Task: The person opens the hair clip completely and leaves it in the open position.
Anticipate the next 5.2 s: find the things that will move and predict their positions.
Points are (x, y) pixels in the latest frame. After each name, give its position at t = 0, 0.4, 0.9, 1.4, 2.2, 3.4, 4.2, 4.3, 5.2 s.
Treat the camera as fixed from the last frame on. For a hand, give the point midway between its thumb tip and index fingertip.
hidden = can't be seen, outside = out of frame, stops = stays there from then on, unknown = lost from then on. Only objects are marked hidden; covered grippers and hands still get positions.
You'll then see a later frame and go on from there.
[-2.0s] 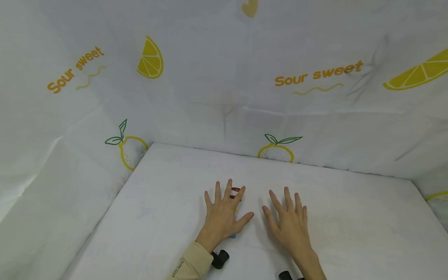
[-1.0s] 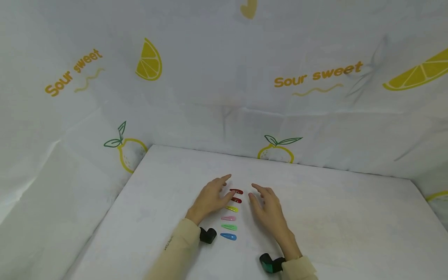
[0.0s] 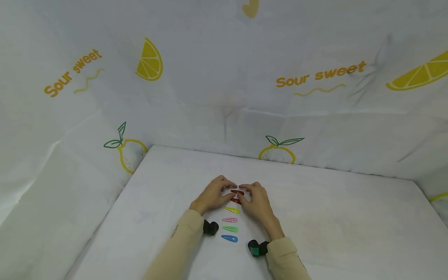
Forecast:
red snap hair clip: (237, 191) (237, 191) (238, 190) (238, 190) (245, 201) (248, 201) stops
left hand: (240, 191) (241, 192) (242, 192) (243, 193) (251, 203) (253, 205) stops
right hand: (244, 193) (244, 194) (244, 193) (244, 193) (251, 202) (252, 205) stops

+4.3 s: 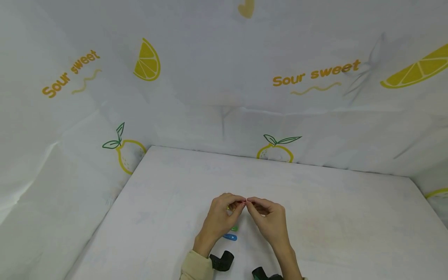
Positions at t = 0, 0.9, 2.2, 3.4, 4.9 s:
red snap hair clip: (246, 201) (246, 203) (255, 202) (261, 206) (263, 204)
left hand: (251, 205) (252, 205) (258, 204) (264, 208) (247, 197)
right hand: (252, 204) (252, 205) (264, 206) (270, 210) (257, 203)

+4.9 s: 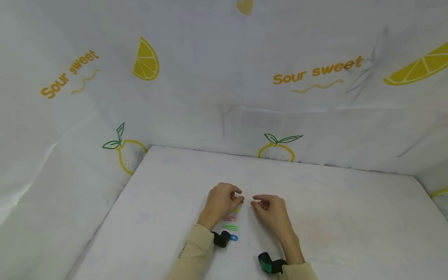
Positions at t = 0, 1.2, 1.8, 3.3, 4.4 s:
red snap hair clip: hidden (235, 199) (235, 197) (245, 206) (247, 206)
left hand: (247, 197) (240, 200) (240, 199) (250, 208) (252, 209)
right hand: (258, 203) (240, 200) (240, 201) (250, 209) (254, 209)

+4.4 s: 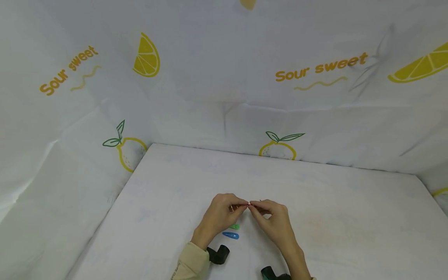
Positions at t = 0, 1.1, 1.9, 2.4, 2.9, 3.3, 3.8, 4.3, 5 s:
red snap hair clip: (249, 205) (249, 206) (249, 205) (252, 206) (259, 209) (262, 212) (264, 214) stops
left hand: (253, 207) (253, 207) (254, 207) (255, 207) (258, 211) (261, 214) (263, 215) stops
right hand: (255, 208) (256, 208) (257, 205) (261, 209) (268, 212) (272, 215) stops

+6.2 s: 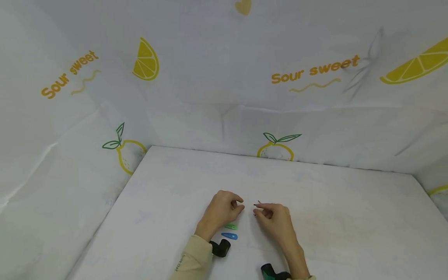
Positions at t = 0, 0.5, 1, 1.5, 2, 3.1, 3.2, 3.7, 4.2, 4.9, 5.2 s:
left hand: (248, 206) (236, 207) (233, 209) (234, 209) (234, 209) (237, 208) (238, 208) stops
right hand: (260, 211) (247, 211) (239, 210) (238, 209) (237, 210) (238, 209) (239, 210) (241, 207) stops

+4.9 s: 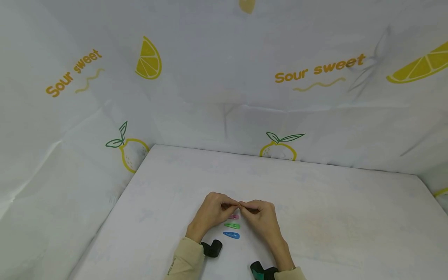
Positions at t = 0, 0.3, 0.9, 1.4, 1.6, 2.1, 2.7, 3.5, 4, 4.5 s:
yellow snap hair clip: (239, 205) (239, 205) (241, 205) (241, 204) (244, 204) (248, 208) (261, 219) (264, 223) stops
left hand: (244, 207) (243, 207) (245, 206) (246, 206) (247, 206) (250, 211) (262, 222) (265, 225) stops
right hand: (245, 208) (245, 207) (247, 206) (250, 204) (252, 207) (258, 212) (270, 223) (274, 228) stops

